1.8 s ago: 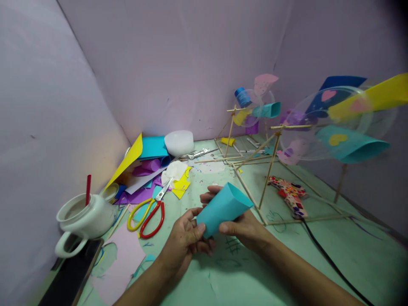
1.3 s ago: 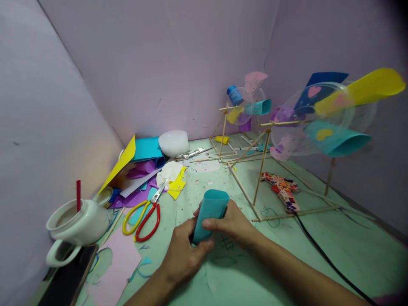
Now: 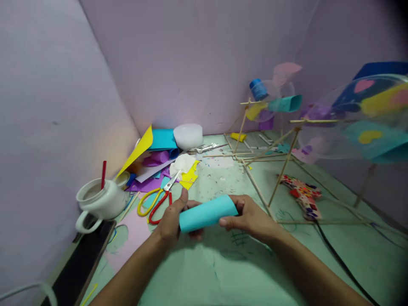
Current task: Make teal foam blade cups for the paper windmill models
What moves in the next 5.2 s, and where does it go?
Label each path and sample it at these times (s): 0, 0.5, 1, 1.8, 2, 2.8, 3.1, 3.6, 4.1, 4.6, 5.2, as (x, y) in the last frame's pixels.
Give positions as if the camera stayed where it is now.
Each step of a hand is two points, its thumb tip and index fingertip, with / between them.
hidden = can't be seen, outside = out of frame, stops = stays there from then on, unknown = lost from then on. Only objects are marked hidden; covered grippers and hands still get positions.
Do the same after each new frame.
teal foam tube: (208, 213) (203, 210) (202, 216) (207, 223) (208, 229) (214, 221) (213, 218) (217, 212) (219, 211) (228, 207) (228, 203)
red and yellow handled scissors: (160, 199) (160, 199) (160, 199) (160, 199) (160, 199) (160, 199) (160, 199) (160, 199) (160, 199) (162, 199) (145, 184)
left hand: (188, 187)/(204, 210) (186, 204)/(195, 186) (201, 209)/(202, 200) (206, 214)/(204, 218) (206, 215)/(202, 228) (205, 213)/(208, 217) (204, 210)/(199, 226) (212, 216)/(200, 228) (219, 228)/(218, 233) (157, 203)/(160, 201) (156, 182)/(149, 184)
right hand: (216, 225)/(218, 217) (214, 207)/(211, 205) (211, 206)/(212, 214) (204, 225)/(210, 212) (207, 224)/(211, 216) (213, 207)/(218, 214) (212, 205)/(212, 212) (222, 195)/(216, 201) (221, 193)/(218, 200) (228, 187)/(224, 195) (226, 191)/(226, 196)

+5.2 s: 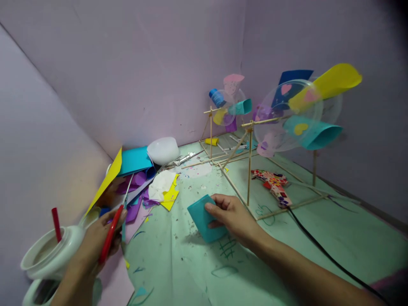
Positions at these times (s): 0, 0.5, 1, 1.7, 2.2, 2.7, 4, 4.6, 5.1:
teal foam tube: (207, 218) (208, 213) (199, 243) (200, 248) (210, 217) (211, 215) (211, 219) (211, 216) (211, 214)
red and yellow handled scissors: (117, 219) (129, 218) (152, 234) (155, 244) (164, 232) hidden (170, 234) (166, 232) (173, 232)
flat teal foam strip: (125, 224) (165, 202) stops
left hand: (131, 213)/(124, 217) (141, 208)/(138, 205) (179, 234)/(165, 220) (181, 234)/(168, 224) (168, 232)/(174, 215) unknown
right hand: (202, 206)/(204, 211) (205, 205)/(205, 208) (193, 230)/(198, 235) (192, 233)/(199, 243) (205, 207)/(207, 211) (207, 208)/(205, 210) (206, 213)/(204, 216) (208, 203)/(209, 206) (207, 206)/(203, 207)

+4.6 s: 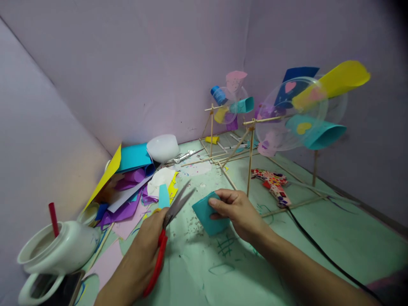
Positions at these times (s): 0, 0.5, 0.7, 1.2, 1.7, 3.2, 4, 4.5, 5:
teal foam tube: (210, 214) (210, 212) (210, 212) (210, 213) (209, 215) (204, 221) (203, 221) (203, 222) (199, 225)
red and yellow handled scissors: (164, 229) (171, 230) (171, 229) (168, 230) (169, 232) (177, 232) (169, 229) (141, 217) (139, 224)
left hand: (165, 231)/(174, 211) (169, 235)/(179, 214) (167, 233)/(179, 216) (165, 233)/(176, 217) (168, 237)/(180, 222) (169, 235)/(181, 215) (166, 231)/(175, 213) (145, 214)/(140, 213) (140, 216)/(135, 208)
right hand: (207, 201)/(208, 204) (206, 204)/(202, 205) (206, 205)/(202, 206) (206, 207)/(202, 208) (204, 206)/(203, 207) (199, 215)/(200, 215) (200, 210)/(204, 208) (201, 205)/(200, 203) (200, 210)/(197, 209)

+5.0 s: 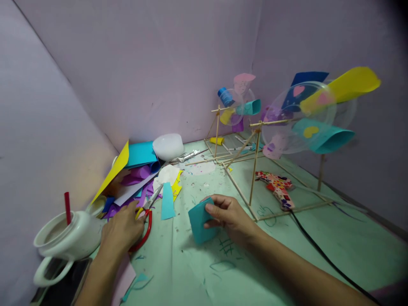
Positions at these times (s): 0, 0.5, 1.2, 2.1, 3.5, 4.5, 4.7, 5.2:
teal foam tube: (203, 221) (193, 234) (196, 234) (210, 222) (209, 212) stops
red and yellow handled scissors: (144, 218) (136, 223) (136, 223) (126, 207) (175, 225) stops
left hand: (145, 211)/(140, 203) (183, 223)/(186, 233) (190, 226)/(185, 240) (134, 205)/(128, 210) (170, 231)/(180, 206) (172, 230)/(181, 209) stops
right hand: (204, 207)/(201, 206) (194, 222)/(190, 219) (193, 221)/(195, 225) (203, 207)/(203, 210) (207, 209)/(203, 211) stops

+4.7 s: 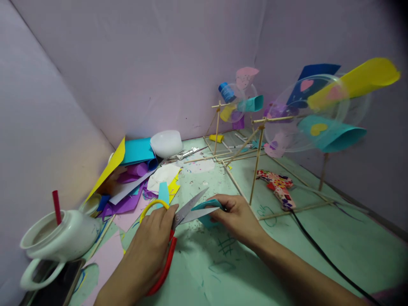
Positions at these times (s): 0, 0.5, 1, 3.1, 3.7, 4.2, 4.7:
teal foam tube: (209, 212) (209, 213) (209, 214) (208, 220) stops
red and yellow handled scissors: (172, 226) (172, 226) (172, 227) (171, 230) (176, 228) (176, 230) (139, 216)
left hand: (170, 231)/(179, 209) (168, 231)/(179, 209) (169, 227)/(180, 210) (165, 231)/(178, 221) (169, 231)/(180, 225) (170, 229)/(179, 230) (141, 213)/(140, 210)
right hand: (206, 210)/(200, 214) (206, 210)/(200, 214) (206, 210)/(201, 214) (204, 215)/(200, 214) (203, 217)/(195, 215) (204, 217)/(199, 214) (204, 208)/(202, 208)

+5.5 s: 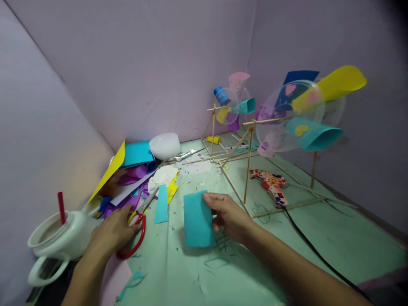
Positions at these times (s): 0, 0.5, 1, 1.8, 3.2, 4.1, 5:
teal foam tube: (198, 219) (186, 220) (190, 228) (194, 235) (188, 231) (200, 235) (209, 228)
left hand: (137, 217)/(133, 206) (199, 227)/(178, 198) (203, 240)/(180, 198) (184, 230)/(187, 232) (179, 219)/(175, 237) (190, 223)/(186, 234) (134, 230)/(136, 224)
right hand: (200, 194)/(202, 209) (193, 227)/(178, 212) (191, 254)/(180, 201) (189, 237)/(185, 217) (181, 237)/(187, 227) (194, 215)/(195, 220) (198, 209)/(202, 210)

